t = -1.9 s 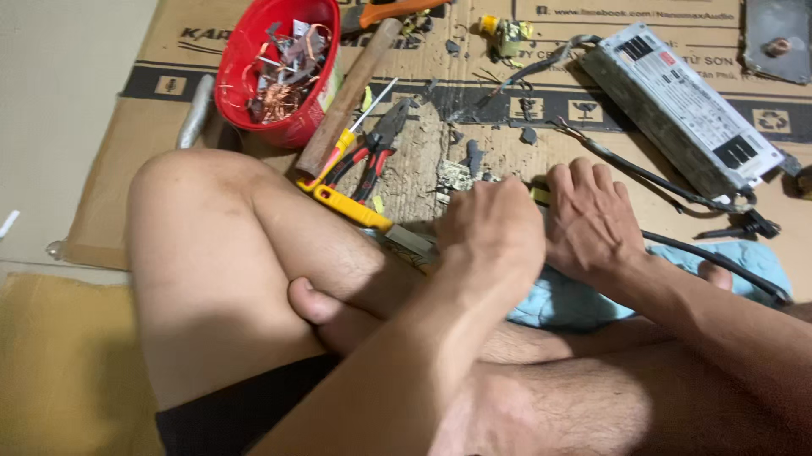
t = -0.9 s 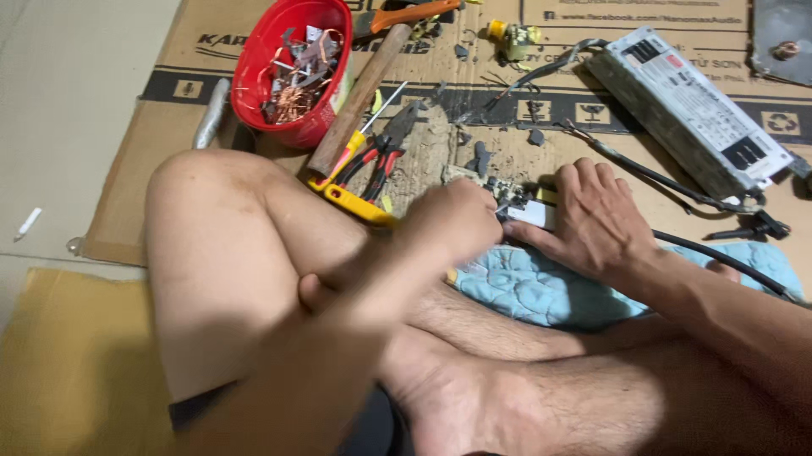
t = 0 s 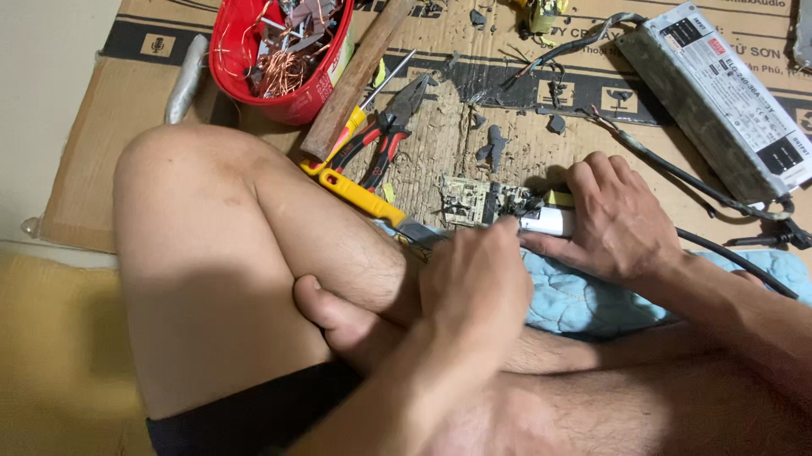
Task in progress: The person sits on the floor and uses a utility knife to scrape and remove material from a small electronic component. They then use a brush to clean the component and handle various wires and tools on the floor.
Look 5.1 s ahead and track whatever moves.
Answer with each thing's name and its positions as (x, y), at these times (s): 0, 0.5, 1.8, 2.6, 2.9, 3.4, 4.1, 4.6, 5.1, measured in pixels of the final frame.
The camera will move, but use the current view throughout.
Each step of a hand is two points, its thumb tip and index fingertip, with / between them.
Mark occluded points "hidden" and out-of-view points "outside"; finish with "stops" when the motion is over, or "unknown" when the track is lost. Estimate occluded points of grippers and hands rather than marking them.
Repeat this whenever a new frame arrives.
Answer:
screwdriver with yellow-orange handle: hidden hidden (500, 215) (505, 212) (508, 211) (515, 209) (514, 210) (510, 226) (529, 228)
left hand: (497, 261)/(510, 250) (489, 216)/(491, 241) (499, 209)/(491, 224) (499, 217)/(499, 207) (523, 220)/(524, 219) (516, 206)/(520, 206) (518, 220)/(530, 219) (512, 238)/(510, 240) (500, 246)/(523, 254)
right hand: (526, 244)/(574, 192) (519, 247)/(567, 188) (519, 240)/(561, 178) (509, 237)/(565, 185) (514, 238)/(570, 186) (512, 233)/(561, 177) (582, 201)/(589, 196) (596, 184)/(600, 194) (543, 240)/(571, 184)

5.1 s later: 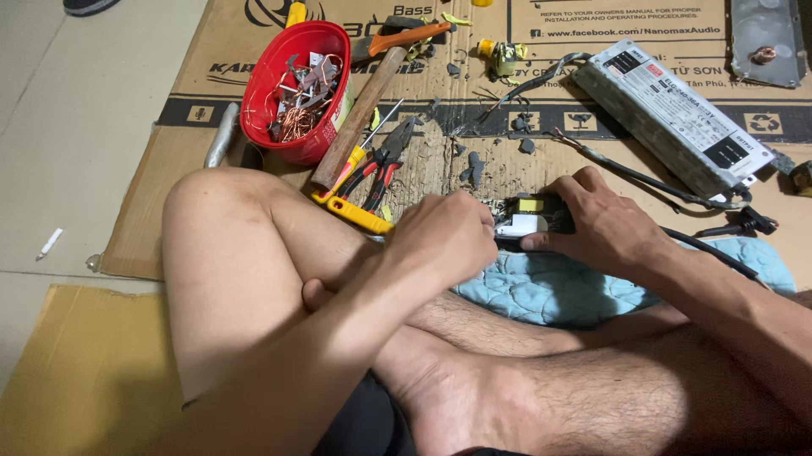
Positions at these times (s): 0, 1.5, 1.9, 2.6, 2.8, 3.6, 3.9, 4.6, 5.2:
circuit board with black potting and cable: (518, 217) (517, 217) (518, 216) (514, 217) (516, 216) (518, 216) (518, 212) (548, 214) (538, 218)
screwdriver with yellow-orange handle: (495, 225) hidden (533, 233) (534, 232) (529, 232) (540, 233) hidden hidden hidden
left hand: (471, 242)/(495, 249) (503, 269)/(512, 267) (507, 258)/(533, 230) (503, 242)/(527, 234) (495, 234)/(523, 234) (515, 263)/(536, 240) (524, 258)/(539, 232) (541, 240)/(533, 226) (522, 228)/(525, 236)
right hand: (523, 245)/(545, 196) (559, 252)/(557, 198) (558, 253)/(563, 202) (549, 252)/(561, 196) (550, 251)/(562, 195) (547, 250)/(562, 195) (543, 247)/(564, 196) (550, 246)/(579, 213) (549, 250)/(579, 214)

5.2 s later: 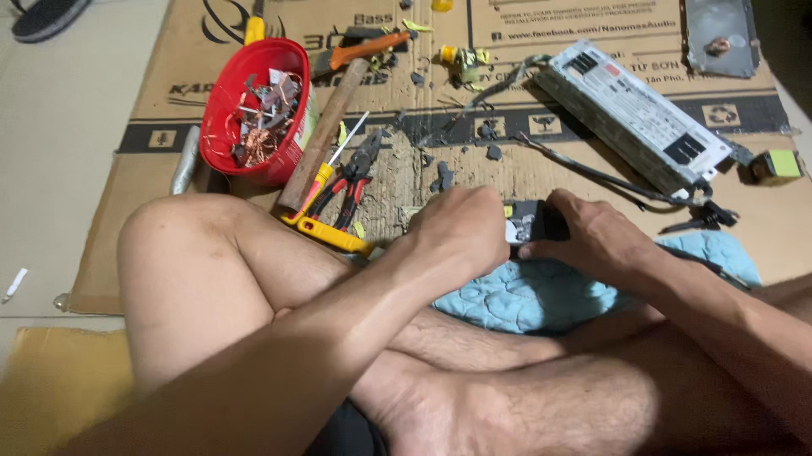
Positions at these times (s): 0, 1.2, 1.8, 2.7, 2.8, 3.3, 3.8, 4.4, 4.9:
circuit board with black potting and cable: (510, 222) (490, 217) (491, 215) (486, 208) (484, 208) (494, 215) (480, 199) (501, 176) (508, 178)
screwdriver with yellow-orange handle: hidden hidden hidden (519, 218) (522, 218) (469, 227) (456, 217) (442, 206) (485, 160)
left hand: (490, 239)/(494, 245) (514, 247)/(518, 244) (506, 228)/(506, 230) (527, 245)/(520, 223) (531, 237)/(522, 220) (478, 230)/(486, 226) (442, 218)/(444, 215) (443, 211)/(446, 207) (485, 171)/(497, 168)
right hand: (522, 254)/(551, 216) (531, 245)/(554, 211) (531, 249)/(551, 216) (525, 244)/(552, 215) (524, 247)/(554, 216) (563, 210)/(539, 181) (441, 193)/(527, 177) (494, 210)/(511, 180) (487, 185)/(537, 128)

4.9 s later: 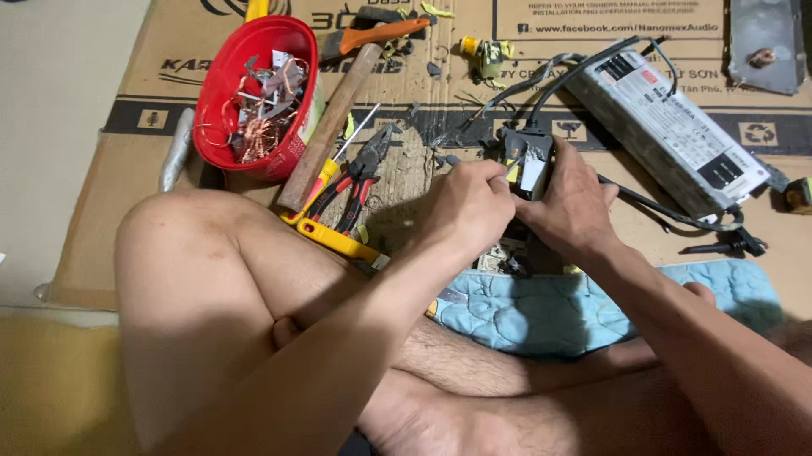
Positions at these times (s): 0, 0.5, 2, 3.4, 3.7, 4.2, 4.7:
circuit board with black potting and cable: (523, 190) (525, 190) (529, 183) (526, 188) (531, 191) (536, 224) (509, 232)
screwdriver with yellow-orange handle: (504, 176) (514, 179) hidden hidden (517, 175) (441, 167) (447, 187)
left hand: (503, 191)/(515, 184) (511, 190)/(522, 192) (510, 193)/(529, 193) (512, 177)/(507, 199) (499, 207)/(508, 198) (449, 135)/(460, 147) (447, 260)/(452, 264)
right hand: (499, 197)/(557, 138) (508, 190)/(555, 131) (517, 188)/(552, 137) (508, 190)/(551, 134) (507, 198)/(551, 139) (527, 234)/(504, 166) (478, 255)/(506, 206)

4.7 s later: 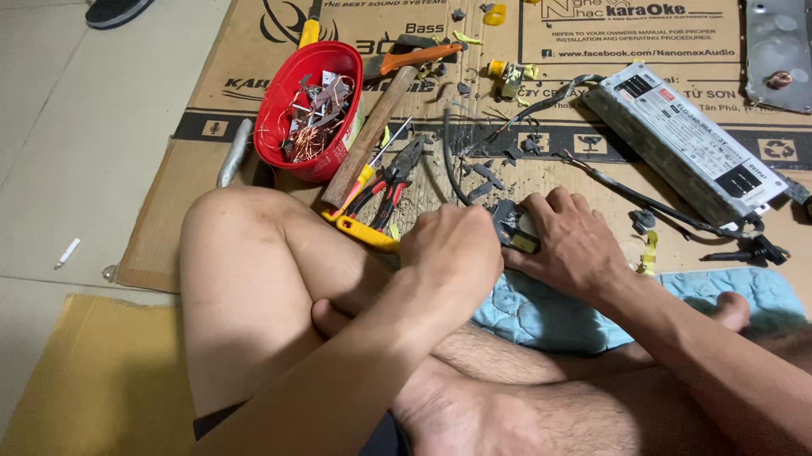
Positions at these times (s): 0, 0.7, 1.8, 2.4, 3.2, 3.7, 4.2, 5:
circuit board with black potting and cable: (533, 236) (539, 235) (540, 237) (533, 236) (536, 237) (531, 230) (527, 224) (547, 253)
screwdriver with yellow-orange handle: (477, 186) (483, 211) hidden hidden hidden hidden hidden (474, 230)
left hand: (477, 247)/(480, 255) (479, 224)/(493, 226) (497, 251)/(487, 247) (501, 219)/(502, 218) (490, 217)/(484, 216) (526, 193)/(523, 202) (545, 242)/(518, 226) (460, 254)/(468, 234)
right hand: (503, 255)/(530, 212) (501, 257)/(528, 212) (505, 252)/(538, 213) (504, 260)/(535, 218) (503, 256)/(535, 213) (506, 262)/(539, 218) (525, 247)/(532, 227) (500, 195)/(504, 198)

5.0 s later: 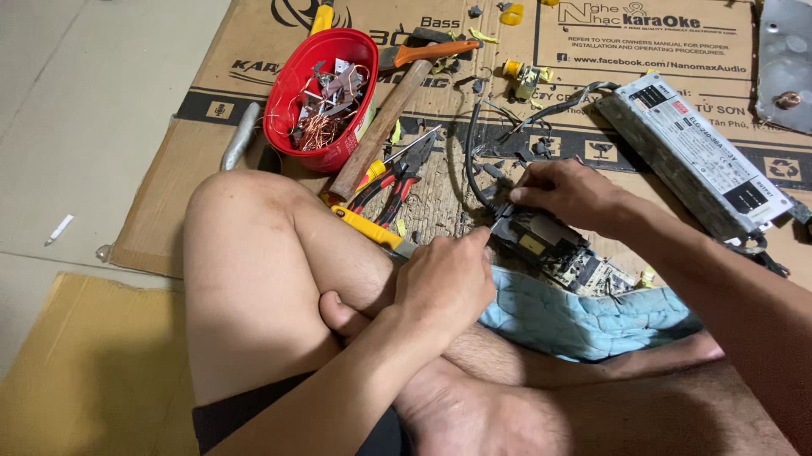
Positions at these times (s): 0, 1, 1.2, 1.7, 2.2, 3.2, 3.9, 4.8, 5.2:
gray piece of potting compound: (504, 203) (532, 157) (593, 36) hidden hidden hidden hidden hidden hidden
left hand: (472, 252)/(480, 232) (482, 252)/(488, 234) (484, 256)/(488, 241) (478, 241)/(486, 240) (473, 238)/(485, 235) (494, 274)/(505, 236) (498, 285)/(506, 249) (496, 273)/(507, 234) (498, 271)/(507, 236)
right hand: (511, 196)/(514, 199) (531, 163)/(550, 178) (611, 45)/(573, 79) (521, 270)/(533, 214) (515, 260)/(526, 210) (519, 259)/(533, 211) stops

